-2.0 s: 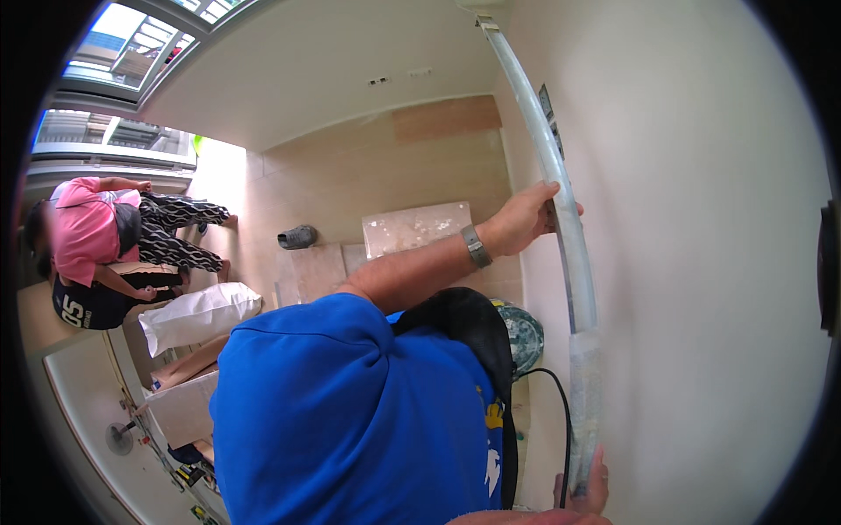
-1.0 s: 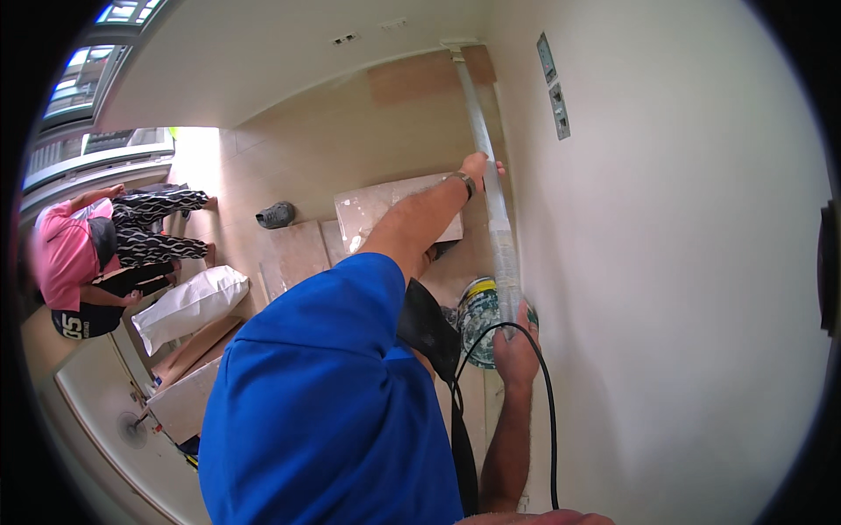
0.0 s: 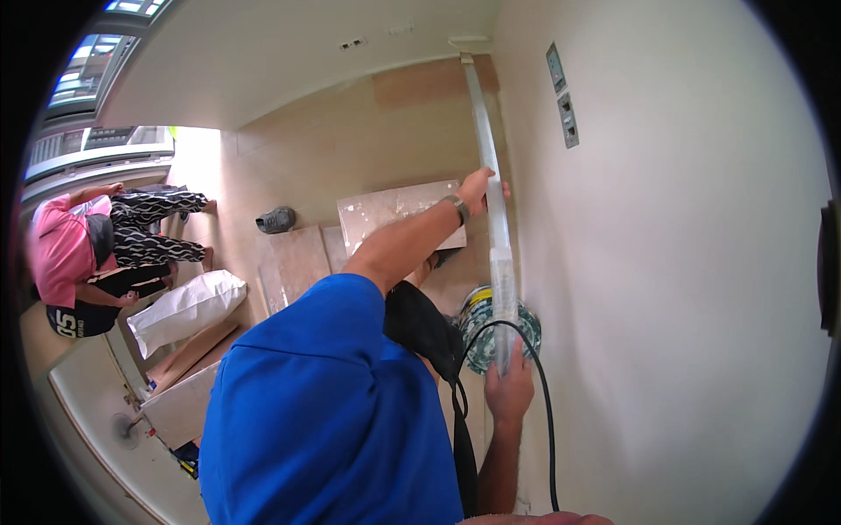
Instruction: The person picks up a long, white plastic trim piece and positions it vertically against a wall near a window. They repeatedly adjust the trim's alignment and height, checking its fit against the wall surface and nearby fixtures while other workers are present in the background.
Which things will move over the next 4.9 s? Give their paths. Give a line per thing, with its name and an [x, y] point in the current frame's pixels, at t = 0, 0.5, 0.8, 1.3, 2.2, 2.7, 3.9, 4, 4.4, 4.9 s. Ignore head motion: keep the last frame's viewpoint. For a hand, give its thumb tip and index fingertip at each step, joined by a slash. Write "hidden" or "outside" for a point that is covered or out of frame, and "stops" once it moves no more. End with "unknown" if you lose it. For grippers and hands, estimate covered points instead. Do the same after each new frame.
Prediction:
paint roller on long metal pole: [494, 190] [510, 227] [535, 273] [598, 322] hidden [521, 249] [562, 263] [568, 279] [582, 308] [494, 232]
left hand: [492, 173]/[499, 176] [509, 226]/[525, 229] [524, 272]/[555, 274] [558, 349]/[611, 349] unknown
right hand: [494, 367]/[521, 338] [483, 466]/[518, 450] [484, 493]/[519, 486] [488, 496]/[526, 492] [496, 495]/[548, 494] [482, 469]/[512, 456] [498, 482]/[531, 469] [499, 485]/[532, 473] [504, 489]/[537, 482] [479, 455]/[505, 437]

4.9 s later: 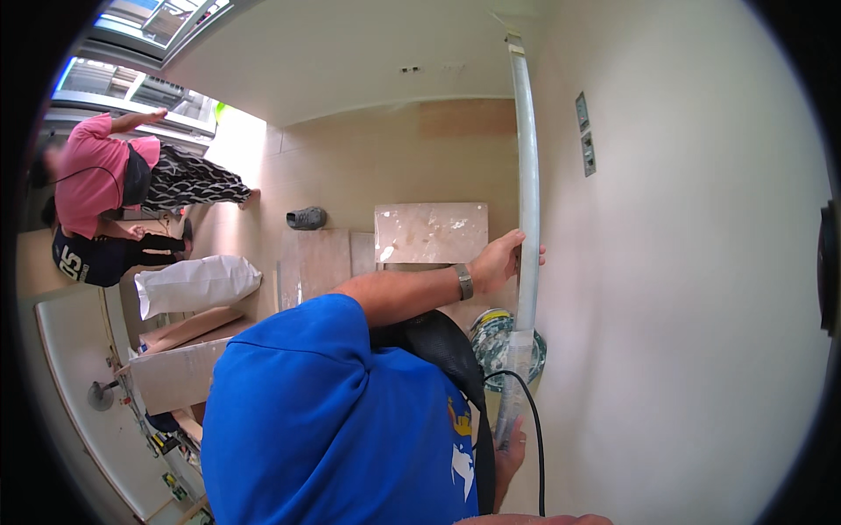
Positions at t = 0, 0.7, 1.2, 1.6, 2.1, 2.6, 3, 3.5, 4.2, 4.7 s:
paint roller on long metal pole: [530, 226] [499, 201] [501, 217] [523, 218] [597, 147] [544, 207] [499, 227] [490, 207] [520, 213] [532, 213]
left hand: [521, 233]/[535, 240] [493, 195]/[503, 200] [494, 226]/[508, 233] [512, 236]/[530, 245] [573, 165]/[607, 185] [530, 219]/[550, 230] [492, 232]/[506, 238] [485, 205]/[495, 212] [512, 213]/[526, 223] [522, 200]/[535, 210]
right hand: [491, 438]/[518, 421] [494, 337]/[517, 311] [470, 406]/[499, 385] [473, 428]/[502, 417] [495, 424]/[531, 419] [478, 425]/[507, 415] [465, 414]/[490, 396] [471, 351]/[494, 329] [501, 404]/[530, 376] [512, 388]/[541, 358]

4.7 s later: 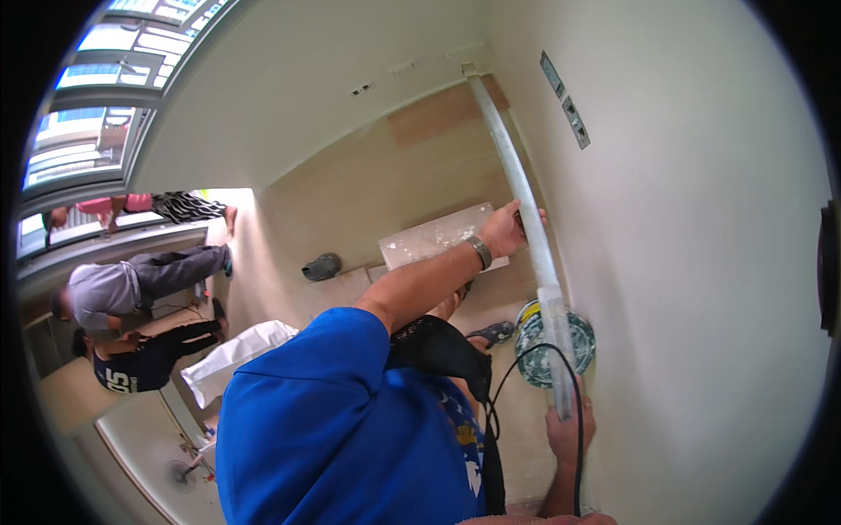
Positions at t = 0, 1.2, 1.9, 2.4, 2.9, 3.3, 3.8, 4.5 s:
paint roller on long metal pole: [531, 217] [569, 233] [623, 276] [606, 281] [552, 251] [499, 219] [570, 218] [519, 262]
left hand: [516, 200]/[535, 206] [554, 237]/[592, 247] [594, 275]/[645, 284] [582, 289]/[635, 302] [535, 239]/[576, 244] [492, 198]/[513, 200] [544, 244]/[595, 243] [543, 258]/[540, 274]
right hand: [556, 412]/[579, 376] outside/[605, 506] outside outside outside [531, 442]/[560, 404] outside [561, 495]/[586, 462]

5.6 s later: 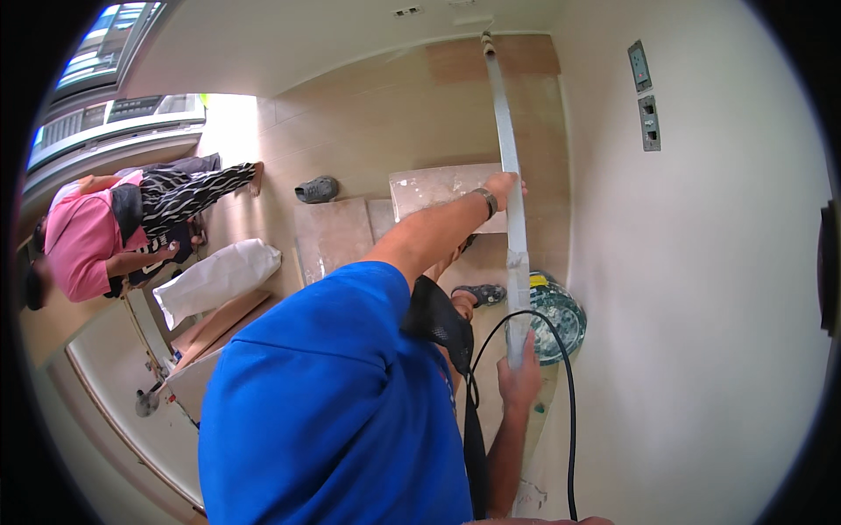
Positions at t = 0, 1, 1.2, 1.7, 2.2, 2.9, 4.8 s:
paint roller on long metal pole: [514, 186] [506, 176] [507, 174] [511, 193] [532, 208] [510, 183] [625, 250]
left hand: [514, 174]/[519, 179] [506, 167]/[509, 170] [506, 164]/[509, 168] [515, 189]/[520, 195] [538, 205]/[541, 209] [522, 190]/[525, 191] [621, 244]/[655, 274]
right hand: [505, 361]/[534, 332] [500, 333]/[527, 304] [502, 329]/[529, 299] [502, 389]/[534, 359] [515, 439]/[553, 410] [501, 423]/[537, 394] outside

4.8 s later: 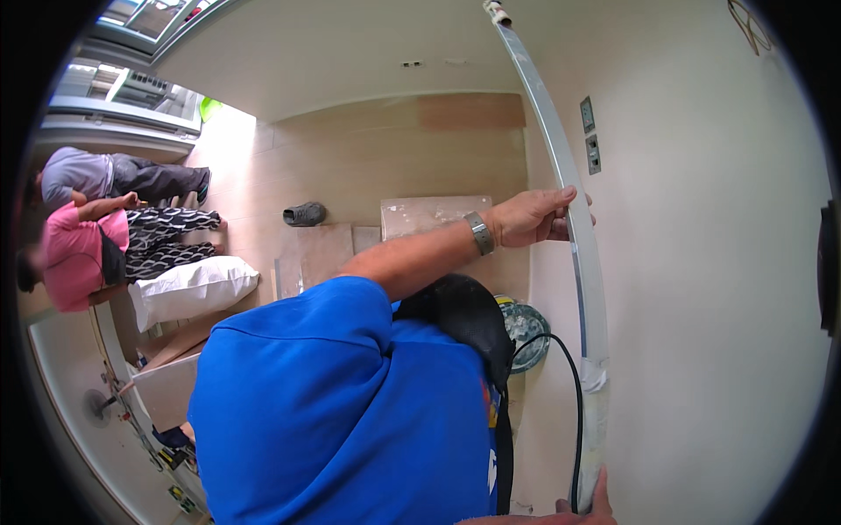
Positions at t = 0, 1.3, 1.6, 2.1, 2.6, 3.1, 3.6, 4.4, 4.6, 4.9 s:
paint roller on long metal pole: [573, 194] [584, 186] [613, 186] [591, 180] [557, 175] [542, 183] [546, 181] [527, 226] [547, 229] [539, 217]
left hand: [571, 186]/[590, 206] [588, 192]/[604, 206] [625, 199]/[637, 215] [590, 181]/[601, 190] [558, 174]/[566, 180] [539, 173]/[545, 177] [543, 174]/[549, 178] [528, 226]/[536, 237] [546, 217]/[559, 232] [544, 204]/[562, 220]
right hand: [564, 496]/[596, 468] [572, 504]/[610, 466] outside/[628, 498] [606, 488]/[641, 449] [580, 398]/[609, 366] [559, 353]/[581, 321] [555, 355]/[581, 324] [511, 453]/[544, 428] [522, 481]/[557, 454] [522, 505]/[563, 480]

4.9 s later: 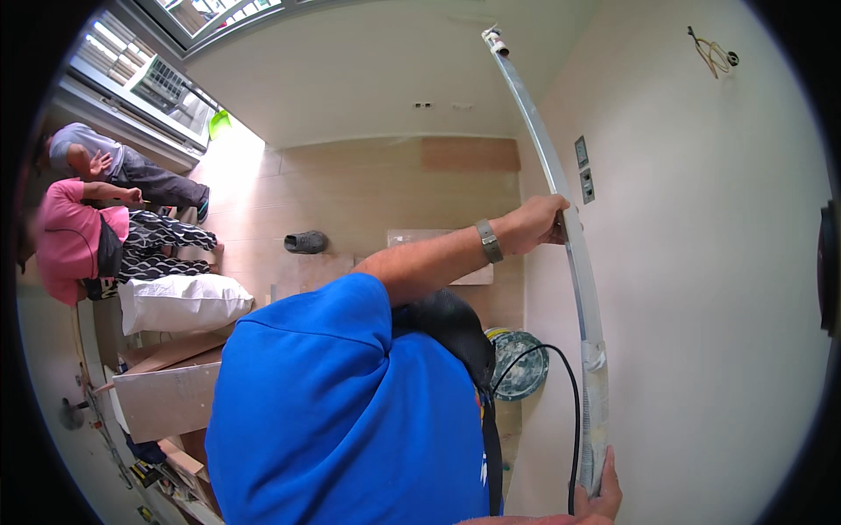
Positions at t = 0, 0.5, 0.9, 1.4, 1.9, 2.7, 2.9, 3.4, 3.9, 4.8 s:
paint roller on long metal pole: [566, 207] [530, 199] [488, 200] [483, 196] [526, 178] [553, 179] [545, 182] [497, 190] [459, 194] [455, 178]
left hand: [566, 203]/[579, 216] [530, 191]/[543, 200] [491, 195]/[501, 200] [487, 197]/[493, 200] [526, 183]/[544, 192] [557, 183]/[572, 196] [549, 183]/[563, 197] [499, 187]/[513, 196] [464, 193]/[472, 199] [458, 188]/[468, 193]
right hand: [574, 482]/[608, 448] [564, 447]/[593, 408] [512, 380]/[538, 345] [501, 371]/[527, 336] [551, 483]/[588, 444] [571, 506]/[611, 465] [567, 504]/[607, 462] [528, 443]/[560, 406] [478, 366]/[505, 337] [481, 366]/[506, 332]

